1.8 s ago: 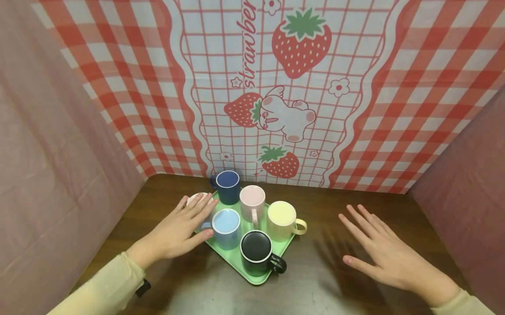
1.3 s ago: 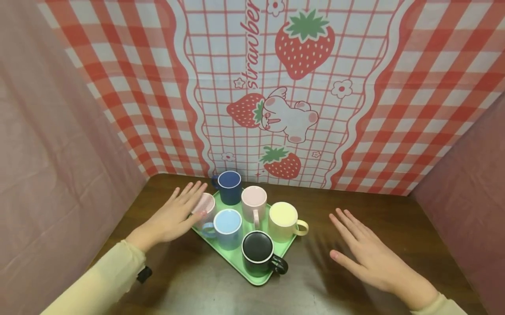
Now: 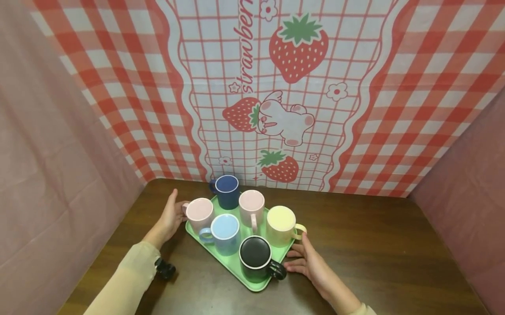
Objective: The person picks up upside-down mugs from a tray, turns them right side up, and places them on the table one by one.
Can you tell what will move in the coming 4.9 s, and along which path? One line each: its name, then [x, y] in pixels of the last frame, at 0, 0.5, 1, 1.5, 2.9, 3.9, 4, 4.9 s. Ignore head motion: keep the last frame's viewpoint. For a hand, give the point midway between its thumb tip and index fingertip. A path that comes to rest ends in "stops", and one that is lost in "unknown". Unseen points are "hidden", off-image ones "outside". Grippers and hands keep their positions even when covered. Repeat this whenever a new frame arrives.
light green tray: [241, 242] [250, 245] [265, 244] [277, 244] [281, 247] stops
black mug: [256, 257] [271, 259] [297, 257] [317, 256] [322, 259] stops
dark blue mug: [227, 192] [230, 195] [239, 199] [244, 207] [247, 211] stops
left hand: [193, 198] [200, 206] [218, 220] [231, 226] [233, 235] stops
right hand: [301, 239] [307, 236] [318, 232] [331, 229] [340, 232] [344, 252] [345, 253] [343, 243]

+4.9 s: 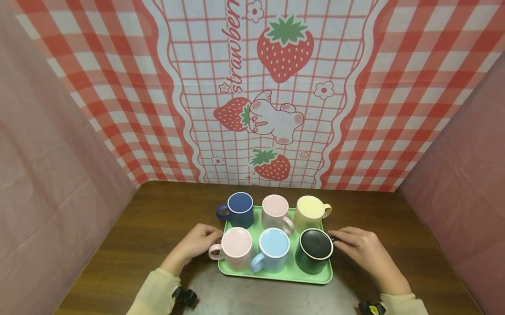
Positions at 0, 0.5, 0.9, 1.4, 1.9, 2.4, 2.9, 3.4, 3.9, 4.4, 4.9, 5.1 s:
black mug: [314, 250] [313, 249] [313, 244] [319, 225] [309, 201] [292, 196] [285, 194] [283, 194] [282, 195] [284, 193] [266, 186] [247, 182]
left hand: [228, 237] [228, 237] [228, 237] [226, 223] [247, 199] [276, 209] [280, 216] [286, 216] [286, 219] [284, 218] [264, 211] [245, 205]
right hand: [334, 238] [333, 233] [336, 230] [341, 216] [315, 215] [286, 212] [282, 217] [283, 217] [283, 217] [283, 218] [308, 237] [318, 247]

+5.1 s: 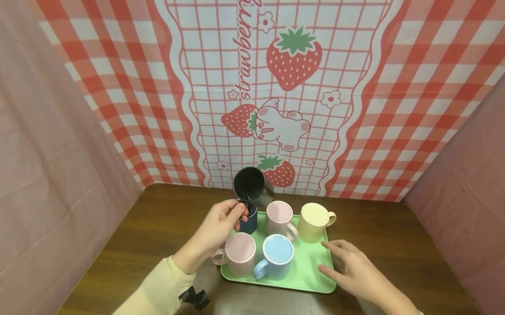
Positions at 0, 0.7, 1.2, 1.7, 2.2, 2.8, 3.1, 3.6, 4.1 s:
black mug: [252, 187] [200, 190] [186, 189] [187, 189] [186, 191] stops
left hand: [251, 209] [200, 205] [188, 202] [188, 201] [188, 201] [187, 201] [183, 204] [190, 200] [224, 214]
right hand: [323, 254] [329, 269] stops

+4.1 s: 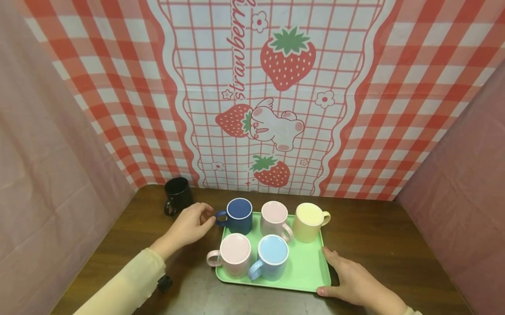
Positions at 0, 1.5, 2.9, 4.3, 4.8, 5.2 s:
dark blue mug: [239, 215] [240, 216] [239, 216] [238, 206] [237, 197] [234, 189]
left hand: [219, 215] [227, 217] [226, 216] [223, 211] [228, 203] [232, 203]

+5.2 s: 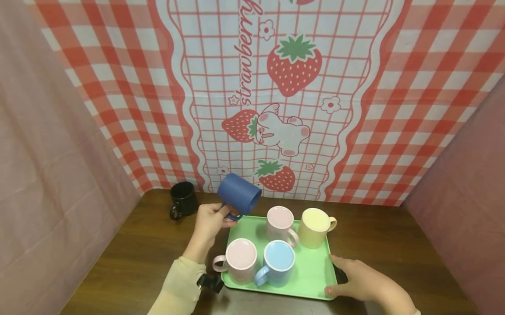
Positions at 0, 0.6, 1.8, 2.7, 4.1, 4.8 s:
dark blue mug: [239, 193] [245, 192] [264, 198] [268, 200] [279, 198] [305, 190]
left hand: [238, 207] [250, 211] [277, 224] [277, 228] [269, 223] [256, 235]
right hand: [330, 269] [303, 237] [272, 223] [271, 224] [284, 220] [309, 210]

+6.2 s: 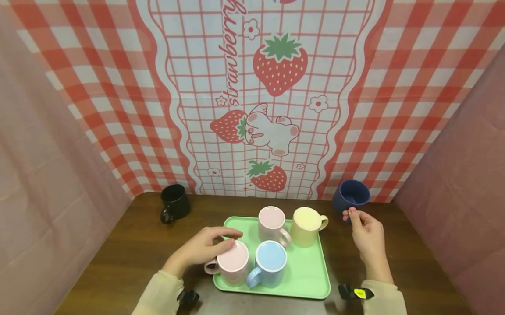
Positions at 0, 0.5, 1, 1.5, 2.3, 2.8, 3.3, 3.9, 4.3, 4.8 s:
dark blue mug: [350, 197] [345, 201] [345, 204] [344, 205] [349, 206] [354, 205] stops
left hand: [243, 238] [238, 247] [239, 252] unknown
right hand: [351, 210] [347, 212] [347, 215] [347, 215] [353, 215] [359, 213] [365, 215] [345, 214] [332, 219] [327, 219]

